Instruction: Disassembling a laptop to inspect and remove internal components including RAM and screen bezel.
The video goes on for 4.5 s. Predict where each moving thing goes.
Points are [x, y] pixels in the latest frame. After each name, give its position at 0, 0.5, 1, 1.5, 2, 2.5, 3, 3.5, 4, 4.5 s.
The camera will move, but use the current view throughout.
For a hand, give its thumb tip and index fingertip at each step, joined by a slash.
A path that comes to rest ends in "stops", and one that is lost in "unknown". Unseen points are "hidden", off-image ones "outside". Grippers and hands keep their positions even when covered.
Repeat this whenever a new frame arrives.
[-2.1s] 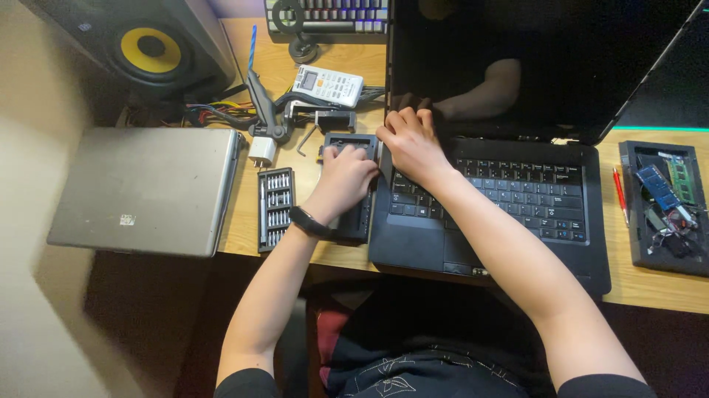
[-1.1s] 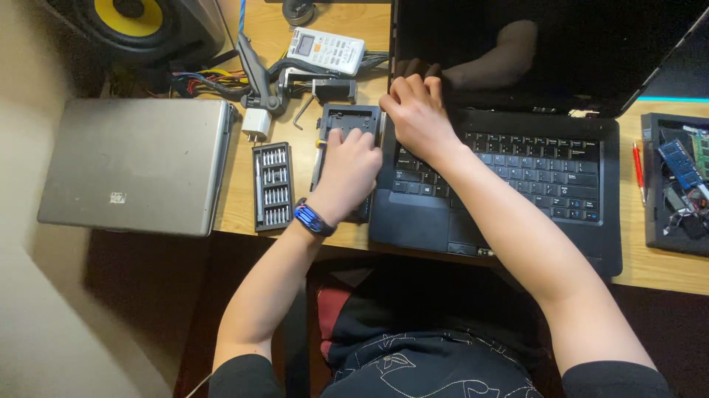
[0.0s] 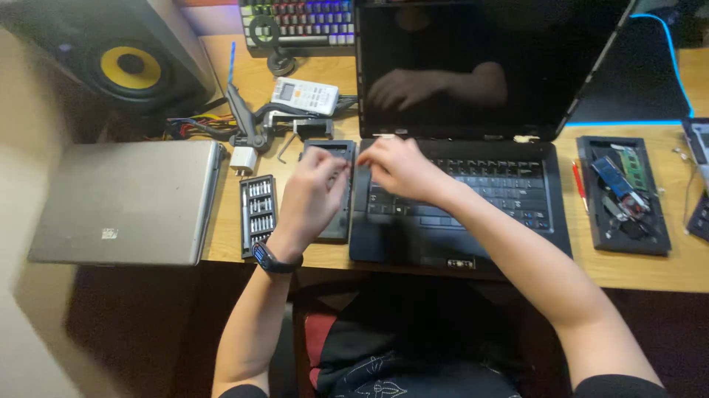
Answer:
black plastic keyboard bezel: [460, 150] [460, 150] [462, 144] [458, 141] [472, 123] [474, 139] [457, 163] [475, 183] [477, 230] [458, 248]
yellow and red screwdriver: [383, 214] [493, 240] [575, 209] [573, 200] [585, 203] [625, 220] [608, 242] [640, 270] [651, 268] [634, 256]
left hand: [347, 177]/[348, 170] [485, 233]/[481, 227] [378, 189]/[356, 167] [377, 185]/[354, 161] [367, 175]/[348, 152] [343, 195]/[352, 174] [346, 249]/[346, 208] [341, 246]/[352, 231] [348, 267]/[373, 267] [435, 278]/[446, 284]
right hand: [380, 166]/[368, 160] [488, 260]/[478, 247] [549, 201]/[572, 195] [548, 197]/[572, 190] [557, 194]/[584, 183] [605, 215]/[582, 212] [596, 230]/[562, 214] [614, 272]/[584, 238] [632, 260]/[603, 241] [612, 249]/[601, 221]

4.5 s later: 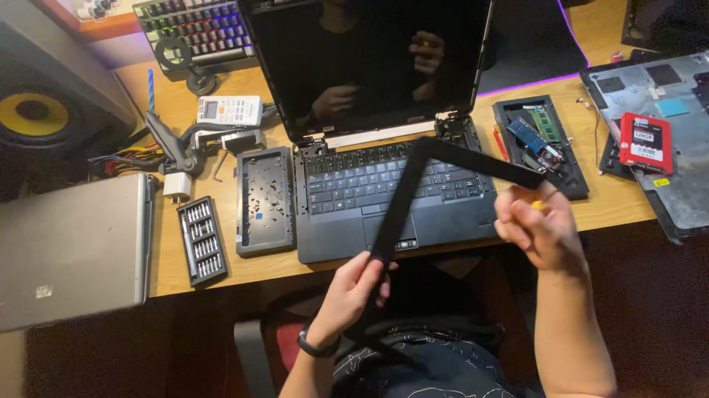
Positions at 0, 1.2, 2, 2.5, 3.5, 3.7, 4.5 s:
black plastic keyboard bezel: [390, 230] [340, 227] [374, 196] [628, 163] [662, 143] [671, 136] [671, 132]
yellow and red screwdriver: [538, 207] [403, 313] [456, 315] [676, 294] outside outside [603, 183]
left hand: [379, 263]/[392, 267] [336, 232]/[361, 263] [364, 204]/[379, 212] [455, 236]/[468, 221] [431, 242]/[437, 238] [427, 239]/[429, 220] [428, 247]/[428, 206]
right hand: [520, 204]/[508, 181] [394, 320]/[382, 315] [446, 339]/[420, 308] [632, 320]/[616, 299] [686, 230]/[680, 220] [696, 225]/[695, 220] [583, 189]/[592, 167]

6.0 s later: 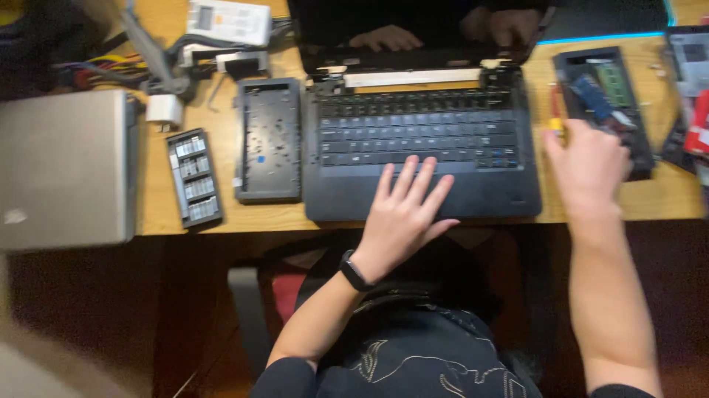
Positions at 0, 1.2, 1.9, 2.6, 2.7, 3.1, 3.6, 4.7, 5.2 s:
silver precision screwdriver: [178, 184] hidden [238, 228] [420, 247] [418, 248] [419, 253] [417, 255] [434, 243] [447, 192]
black screwdriver bit holder: [195, 179] [195, 176] [210, 193] stops
left hand: [452, 223]/[447, 176] [176, 152]/[168, 150] [198, 204]/[205, 203] [383, 254]/[383, 252] [379, 254]/[380, 252] [381, 259]/[381, 259] [377, 267]/[377, 264] [392, 252]/[402, 237] [410, 217]/[415, 197]
right hand: [548, 131]/[567, 125] [511, 148]/[509, 151] [504, 189]/[495, 187] [439, 235]/[423, 227] [435, 249]/[422, 229] [432, 256]/[421, 233] [435, 260]/[424, 243] [444, 251]/[432, 240] [434, 210]/[424, 202]

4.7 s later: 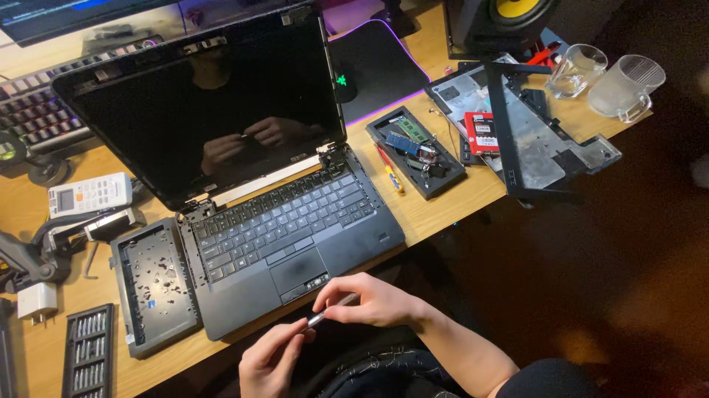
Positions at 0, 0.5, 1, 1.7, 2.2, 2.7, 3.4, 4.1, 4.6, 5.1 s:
silver precision screwdriver: [328, 312] [306, 267] [345, 151] [342, 151] [340, 153] [335, 154] [332, 165] [339, 162] [335, 164] [333, 160]
left hand: [299, 337]/[303, 319] [286, 301]/[280, 282] [334, 244]/[329, 216] [346, 228]/[338, 197] [343, 229]/[336, 198] [343, 228]/[336, 197] [341, 226]/[330, 200] stops
right hand: [330, 316]/[320, 311] [298, 288]/[289, 283] [341, 154]/[340, 151] [339, 153]/[342, 152] [335, 155]/[339, 153] [328, 156]/[337, 155] [326, 156]/[329, 148] [333, 152]/[336, 140] [328, 157]/[335, 146] [332, 165]/[333, 152]

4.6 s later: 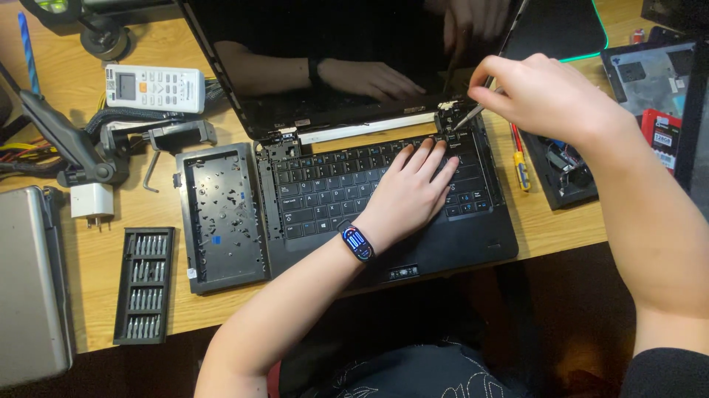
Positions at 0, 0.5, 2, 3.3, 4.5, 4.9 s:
silver precision screwdriver: [474, 111] [479, 105] [478, 103] [515, 98] [494, 229] [502, 227]
left hand: [447, 188]/[454, 156] [446, 188]/[455, 155] [446, 185]/[453, 153] [446, 175]/[453, 147] [469, 121]/[463, 129] [358, 151]/[348, 153]
right hand: [473, 99]/[481, 86] [477, 113]/[482, 94] [474, 110]/[472, 82] [520, 93]/[519, 80] [509, 227]/[504, 221] [517, 225]/[516, 226]

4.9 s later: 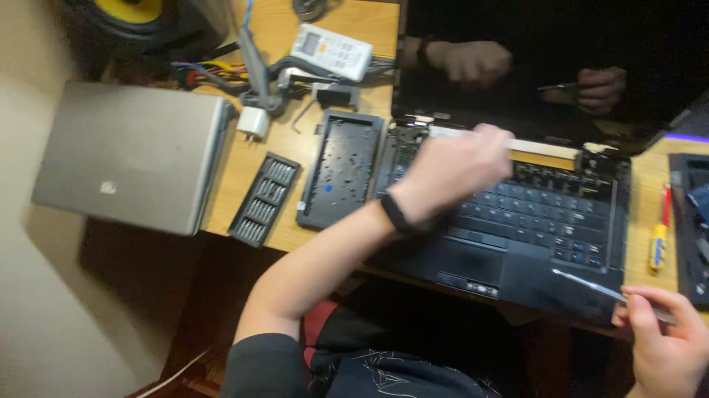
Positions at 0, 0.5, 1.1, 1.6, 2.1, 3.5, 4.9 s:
silver precision screwdriver: [613, 294] [610, 279] [459, 136] [445, 130] [437, 132] hidden [427, 132]
left hand: [502, 151]/[491, 150] [348, 133]/[345, 130] [444, 212]/[430, 168] stops
right hand: [634, 300]/[632, 301] [629, 283]/[626, 285] [461, 137]/[464, 128] [446, 130]/[450, 121] [437, 126]/[447, 122] [428, 117]/[431, 114] [429, 119]/[447, 116]

